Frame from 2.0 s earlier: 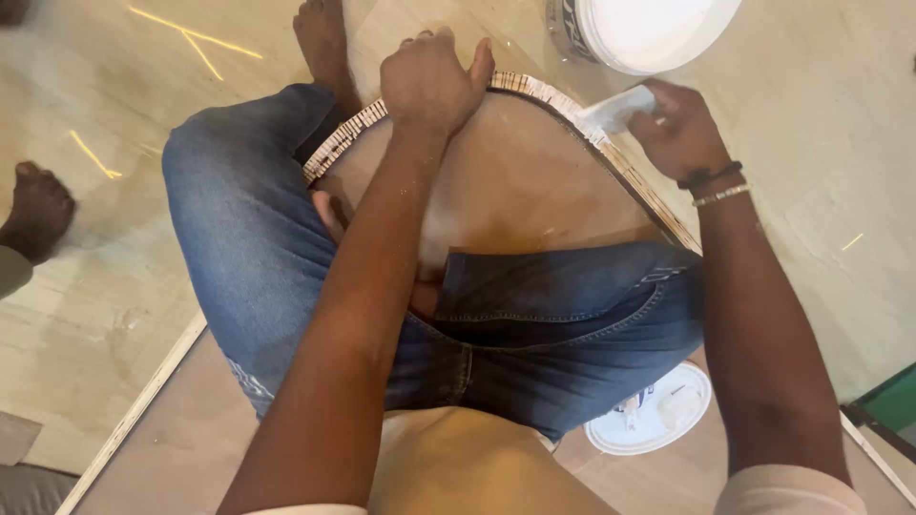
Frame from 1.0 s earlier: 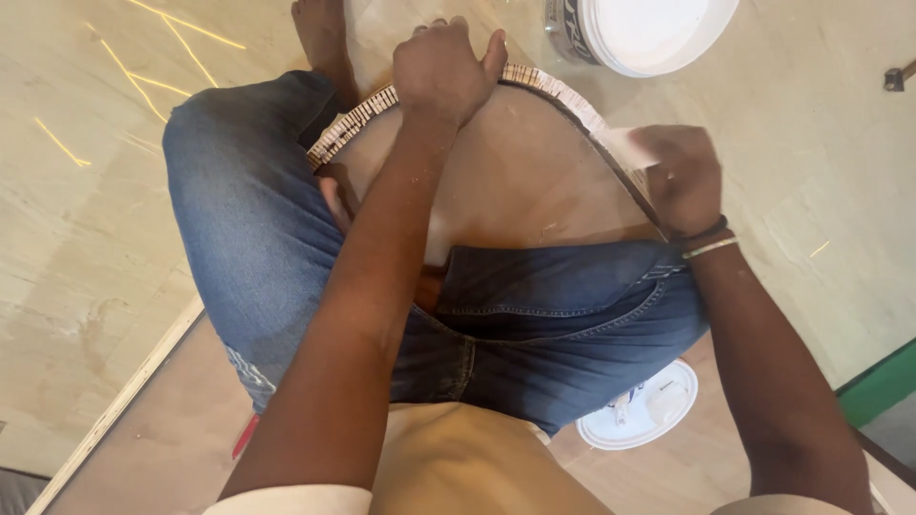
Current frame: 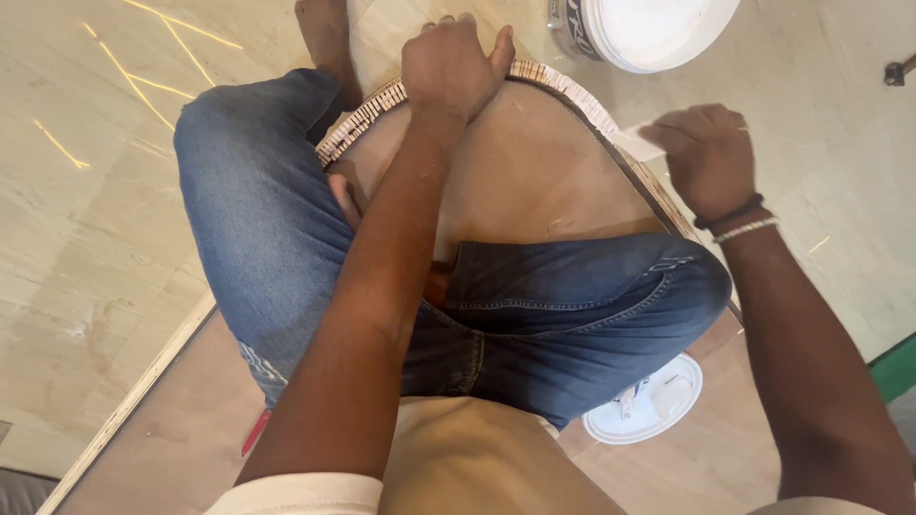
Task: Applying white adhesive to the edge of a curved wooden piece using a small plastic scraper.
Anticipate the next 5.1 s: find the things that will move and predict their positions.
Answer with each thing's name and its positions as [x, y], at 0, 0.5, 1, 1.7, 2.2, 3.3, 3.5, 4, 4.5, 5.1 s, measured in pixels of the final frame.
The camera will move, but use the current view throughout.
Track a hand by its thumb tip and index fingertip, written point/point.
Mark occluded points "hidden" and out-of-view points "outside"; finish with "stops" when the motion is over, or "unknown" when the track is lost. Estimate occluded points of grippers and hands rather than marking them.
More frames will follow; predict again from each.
small white plastic scraper: [641, 143] [654, 136] [634, 89] [653, 149] [653, 150] [655, 136] [664, 131] [663, 130] [605, 108] [574, 116]
left hand: [507, 31]/[466, 44] [511, 30]/[468, 43] [510, 36]/[468, 48] [495, 71]/[491, 43] [496, 71]/[495, 42] [540, 87]/[550, 49] [552, 92]/[561, 61] [553, 94]/[564, 63] [504, 95]/[494, 74] [498, 88]/[484, 75]
right hand: [669, 139]/[648, 139] [663, 148]/[645, 134] [660, 113]/[651, 91] [649, 157]/[665, 150] [651, 158]/[664, 148] [650, 145]/[666, 136] [652, 138]/[668, 126] [657, 136]/[673, 127] [618, 125]/[622, 99] [562, 142]/[554, 111]

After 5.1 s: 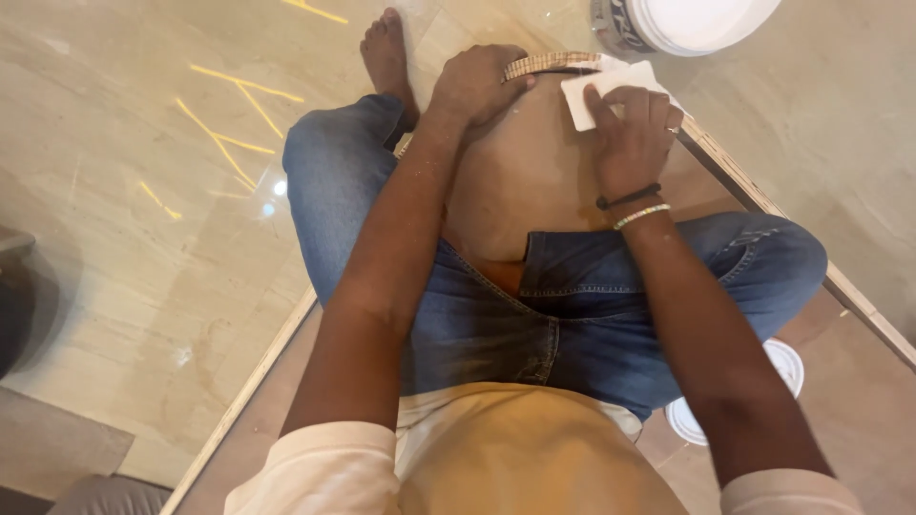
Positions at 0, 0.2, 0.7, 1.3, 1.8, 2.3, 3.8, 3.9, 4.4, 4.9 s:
small white plastic scraper: [610, 94] [659, 95] [709, 102] [723, 39] [683, 79] [643, 86] [625, 78] [627, 76] [643, 61] outside
left hand: [532, 80]/[519, 71] [534, 76]/[521, 69] [539, 78]/[531, 57] [532, 82]/[518, 71] [535, 87]/[521, 68] [485, 89]/[473, 70] unknown
right hand: [600, 121]/[589, 92] [653, 122]/[634, 97] [675, 127]/[678, 113] [736, 36]/[737, 30] [695, 80]/[686, 71] [671, 83]/[665, 61] [634, 100]/[621, 68] [635, 97]/[624, 61] [650, 75]/[642, 47] [663, 12]/outside

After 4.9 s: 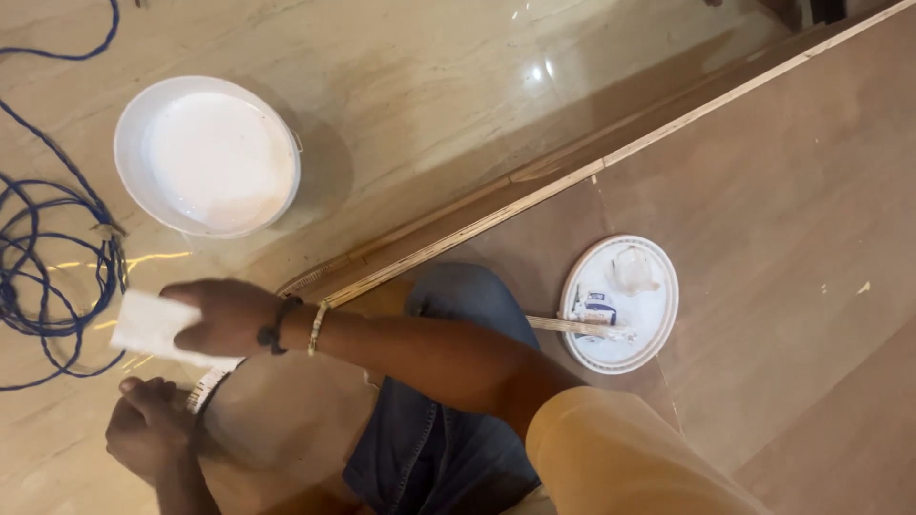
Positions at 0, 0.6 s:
small white plastic scraper: [160, 328] [135, 381]
left hand: [135, 385]/[170, 391] [130, 402]/[155, 406]
right hand: [180, 342]/[161, 314] [170, 398]/[133, 368]

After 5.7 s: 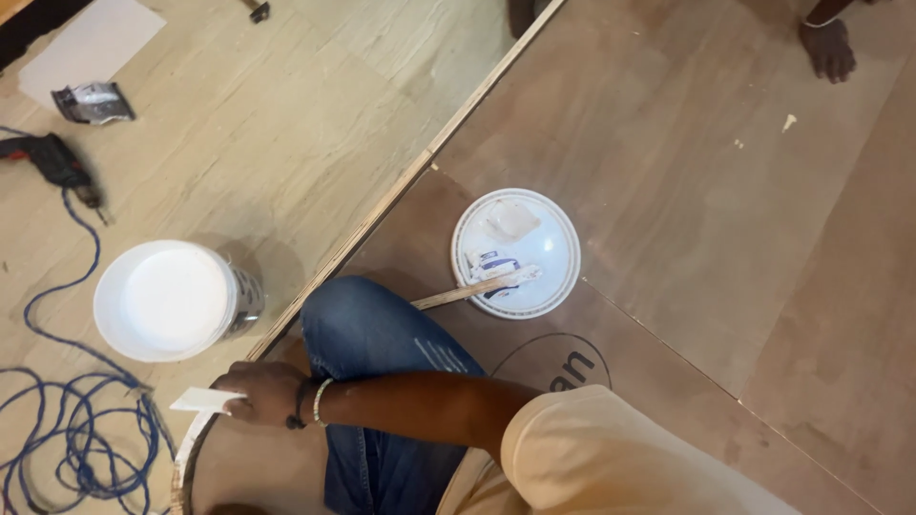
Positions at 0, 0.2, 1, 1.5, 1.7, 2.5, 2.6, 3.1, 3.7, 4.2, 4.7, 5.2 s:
small white plastic scraper: [209, 401] [221, 387] [255, 407] [269, 388] [260, 354] [246, 395] [249, 402] [251, 397] [248, 296] [240, 234] [229, 226] [240, 233]
right hand: [228, 406]/[214, 387] [244, 389]/[231, 365] [278, 396]/[229, 409] [289, 380]/[247, 386] [277, 364]/[250, 356] [266, 386]/[232, 395] [270, 382]/[233, 392] [262, 394]/[252, 376] [239, 281]/[235, 262] [252, 236]/[243, 228] [241, 230]/[233, 226] [254, 228]/[250, 229]

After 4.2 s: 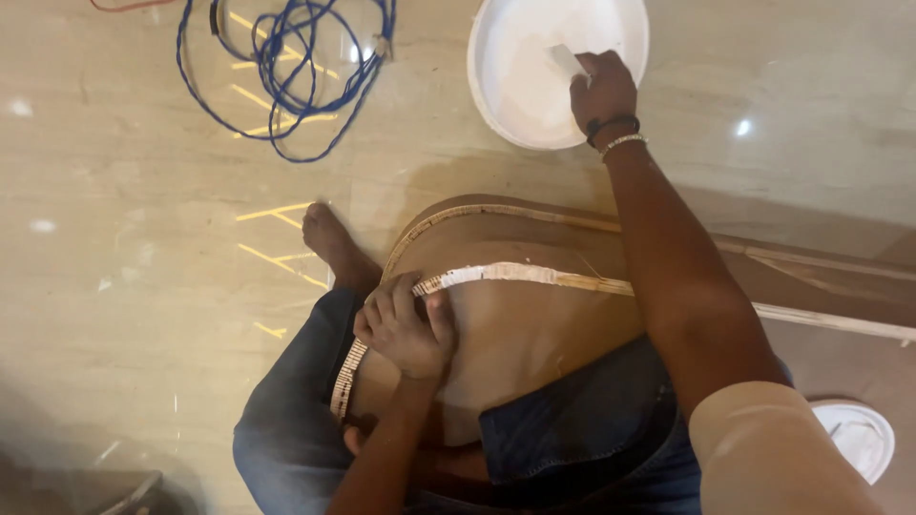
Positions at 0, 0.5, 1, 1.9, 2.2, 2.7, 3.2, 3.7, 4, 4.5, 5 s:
small white plastic scraper: [568, 63] [569, 43] [552, 51] [524, 50] [485, 57] [533, 37] [553, 56] [582, 230] [556, 304] [487, 296] [555, 287]
left hand: [434, 290]/[414, 273] [437, 281]/[416, 266] [441, 283]/[417, 268] [431, 276]/[408, 267] [435, 275]/[411, 265] [433, 276]/[409, 267] [428, 272]/[405, 265] [426, 286]/[404, 277] [437, 317]/[386, 297] [411, 324]/[379, 321] [419, 327]/[387, 326]
right hand: [575, 79]/[576, 61] [574, 61]/[570, 46] [570, 66]/[562, 59] [542, 60]/[537, 42] [496, 74]/[500, 64] [532, 53]/[537, 50] [565, 57]/[561, 45] [582, 238]/[578, 199] [567, 304]/[544, 293] [525, 298]/[494, 292] [608, 303]/[590, 280]

